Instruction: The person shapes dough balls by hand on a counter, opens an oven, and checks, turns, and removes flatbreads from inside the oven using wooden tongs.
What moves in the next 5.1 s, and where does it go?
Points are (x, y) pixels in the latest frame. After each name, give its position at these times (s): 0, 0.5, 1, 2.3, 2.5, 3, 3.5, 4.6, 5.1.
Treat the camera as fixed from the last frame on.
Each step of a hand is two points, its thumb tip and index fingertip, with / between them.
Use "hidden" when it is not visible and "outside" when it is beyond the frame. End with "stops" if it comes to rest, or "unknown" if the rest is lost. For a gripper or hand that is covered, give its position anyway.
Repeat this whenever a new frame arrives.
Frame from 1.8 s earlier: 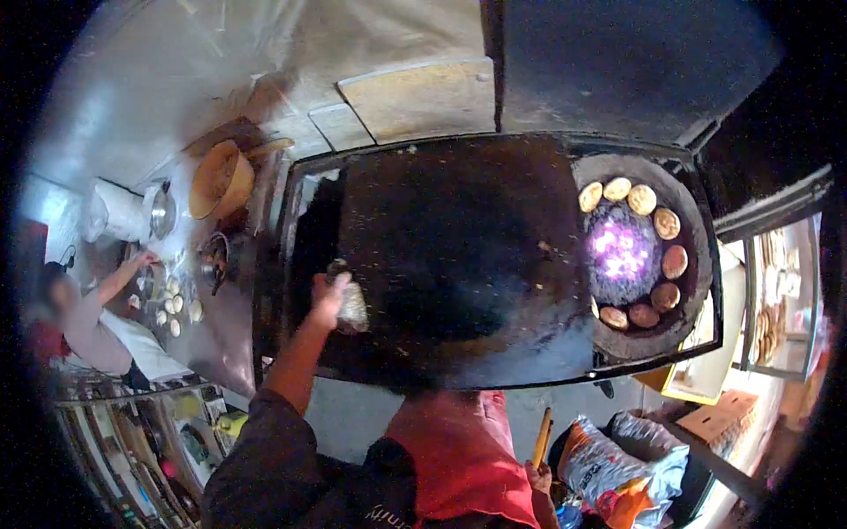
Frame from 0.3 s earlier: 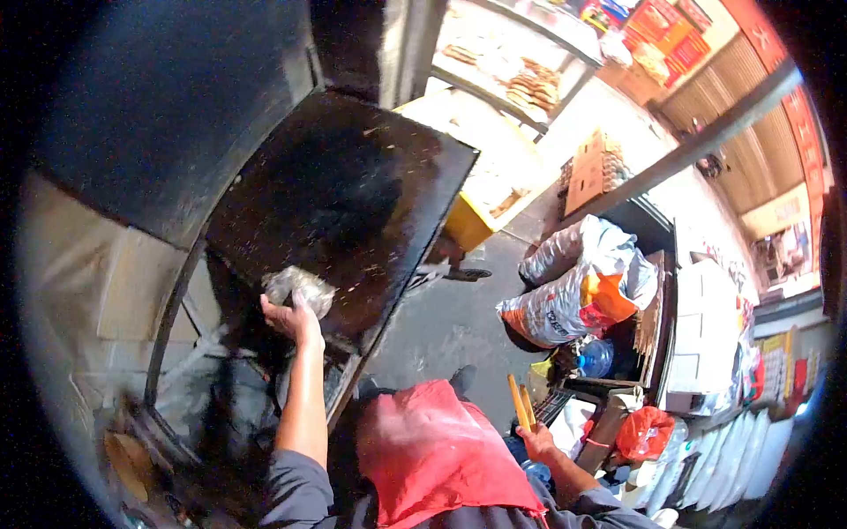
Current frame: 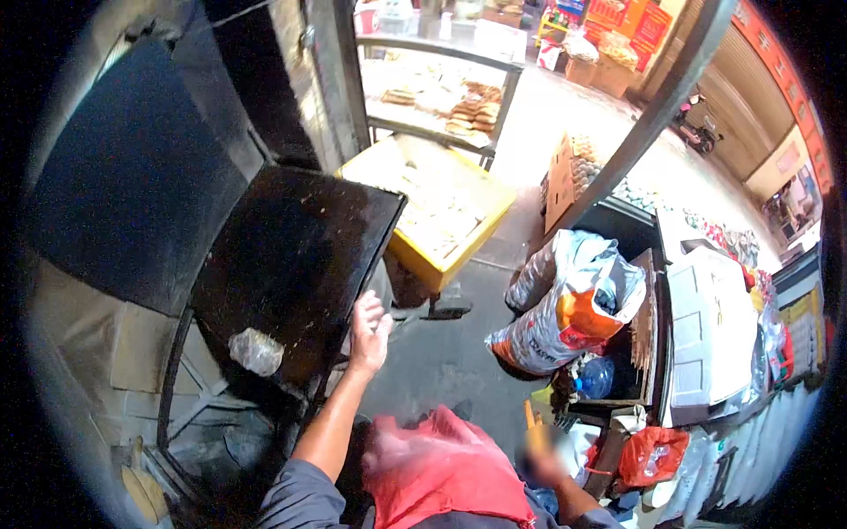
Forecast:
wooden tongs: (532, 421) (533, 388) (530, 392) (517, 379) (533, 371) (547, 430) (549, 449) (522, 494) (550, 512)
left hand: (387, 319)/(371, 293) (352, 132)/(352, 129) (298, 71)/(301, 66) (432, 131)/(439, 139) (487, 250)/(488, 253) (404, 367)/(400, 370) (424, 393)/(427, 389) (370, 430)/(371, 428) (396, 466)/(393, 467)
right hand: (530, 454)/(530, 444) (535, 408)/(536, 405) (524, 408)/(524, 417) (499, 392)/(508, 411) (518, 390)/(532, 404) (538, 449)/(544, 454) (536, 472)/(540, 472) (500, 515)/(501, 521) outside

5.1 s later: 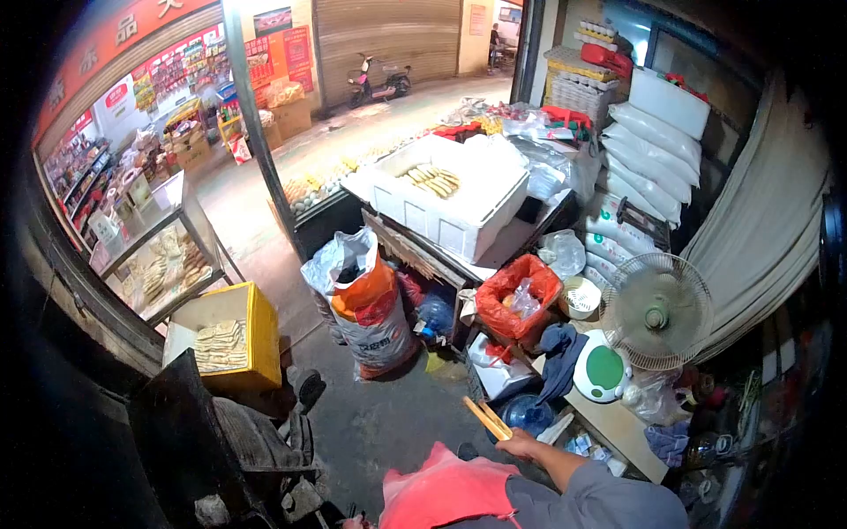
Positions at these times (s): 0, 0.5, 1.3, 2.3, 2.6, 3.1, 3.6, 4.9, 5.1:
left hand: (365, 505)/(367, 508) (373, 459)/(373, 461) (378, 496)/(379, 500) (375, 495)/(378, 498) (362, 488)/(371, 494) (333, 491)/(344, 493) (338, 491)/(348, 494) (368, 489)/(369, 494) (367, 491)/(369, 495)

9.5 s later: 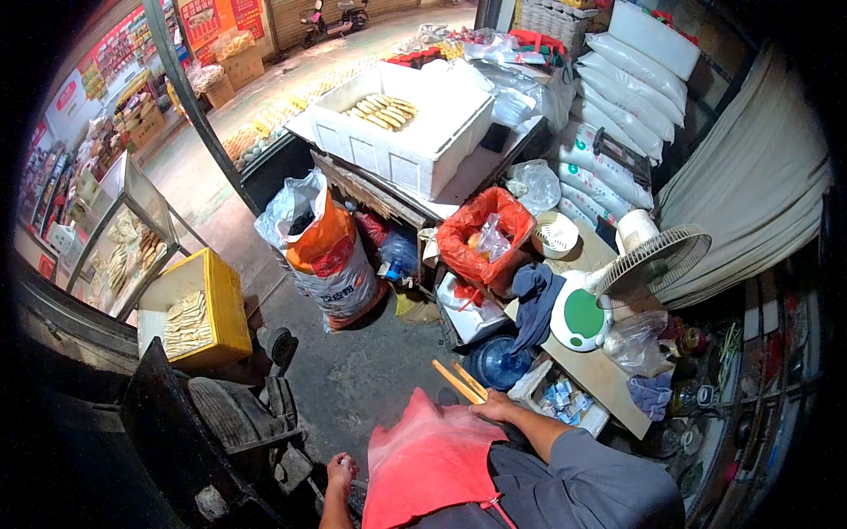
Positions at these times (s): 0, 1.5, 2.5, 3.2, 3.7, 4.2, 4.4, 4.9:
wooden tongs: (461, 382) (462, 385) (466, 385) (446, 389) (374, 387) (370, 396) (388, 376) (413, 376)
left hand: (348, 458)/(346, 454) (351, 460)/(349, 456) (353, 458)/(351, 455) (355, 470)/(354, 467) (353, 506)/(354, 505) (357, 502)/(357, 500) (389, 505)/(388, 503) (387, 513)/(385, 511)
right hand: (471, 410)/(487, 397) (473, 413)/(489, 400) (475, 413)/(488, 401) (462, 411)/(470, 395) (397, 406)/(402, 389) (391, 408)/(400, 395) (409, 388)/(424, 384) (438, 386)/(447, 379)

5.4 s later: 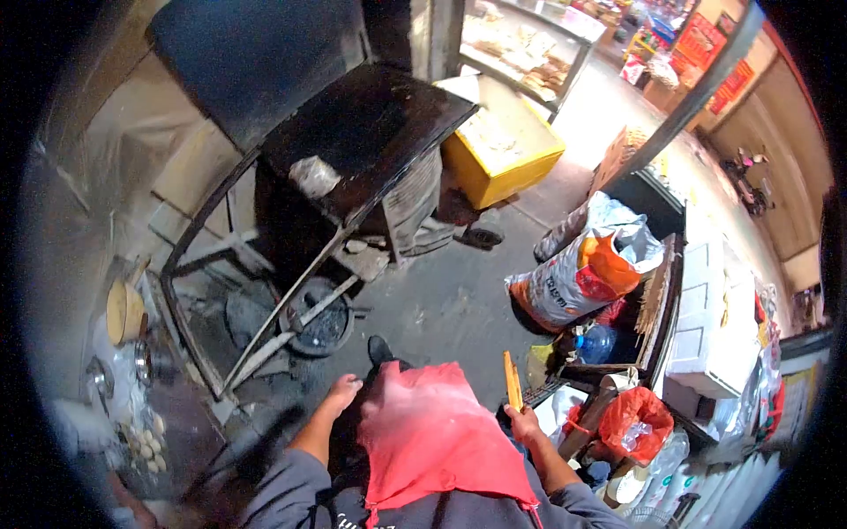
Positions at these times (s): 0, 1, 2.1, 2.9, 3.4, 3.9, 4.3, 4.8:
wooden tongs: (512, 382) (470, 347) (382, 272) (351, 217) (462, 183) (442, 156) (443, 148) (428, 131)
black griddle oven lid with wrapped handle: (367, 132) (367, 132) (357, 145) (269, 234) (252, 256) stops
left hand: (361, 384)/(354, 377) (309, 208)/(309, 206) (310, 196)/(306, 187) (221, 284)/(212, 284) (250, 374)/(253, 378) (362, 375)/(366, 379) (343, 306)/(348, 316) (381, 309)/(381, 315)
right hand: (507, 409)/(512, 415) (464, 371)/(474, 380) (359, 295)/(383, 309) (349, 241)/(371, 239) (466, 214)/(468, 216) (453, 175)/(458, 175) (453, 159)/(460, 157) (453, 133)/(447, 125)

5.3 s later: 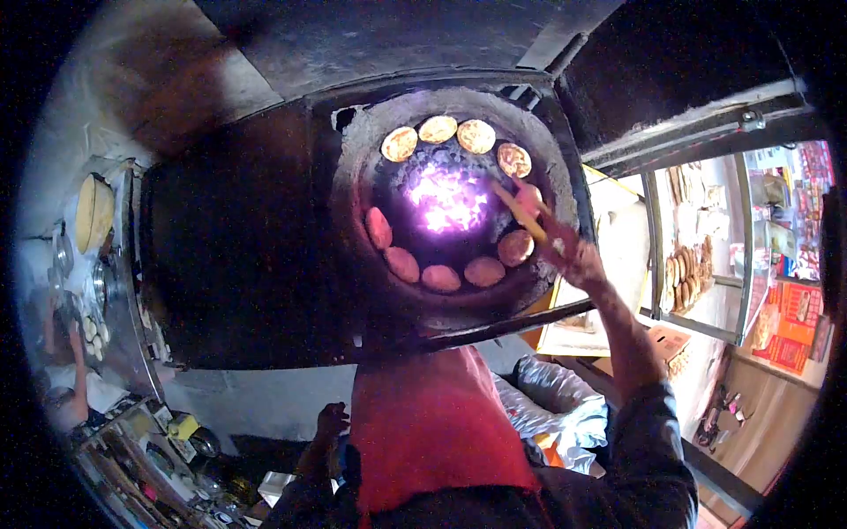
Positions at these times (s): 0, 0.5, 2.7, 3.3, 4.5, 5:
wooden tongs: (524, 214) (500, 159) (546, 381) (500, 414) (492, 416) (499, 405)
black griddle oven lid with wrapped handle: (238, 245) (238, 245) (238, 245) (255, 241) (460, 220) (480, 212)
left hand: (341, 410)/(341, 406) (341, 428)/(340, 425) (195, 356)/(197, 351) (154, 290)/(151, 279) (302, 233)/(291, 243) (327, 219)/(302, 237)
right hand: (547, 254)/(557, 232) (516, 179)/(514, 162) (529, 403)/(540, 403) (482, 447)/(498, 443) (482, 441)/(481, 444) (489, 427)/(491, 430)

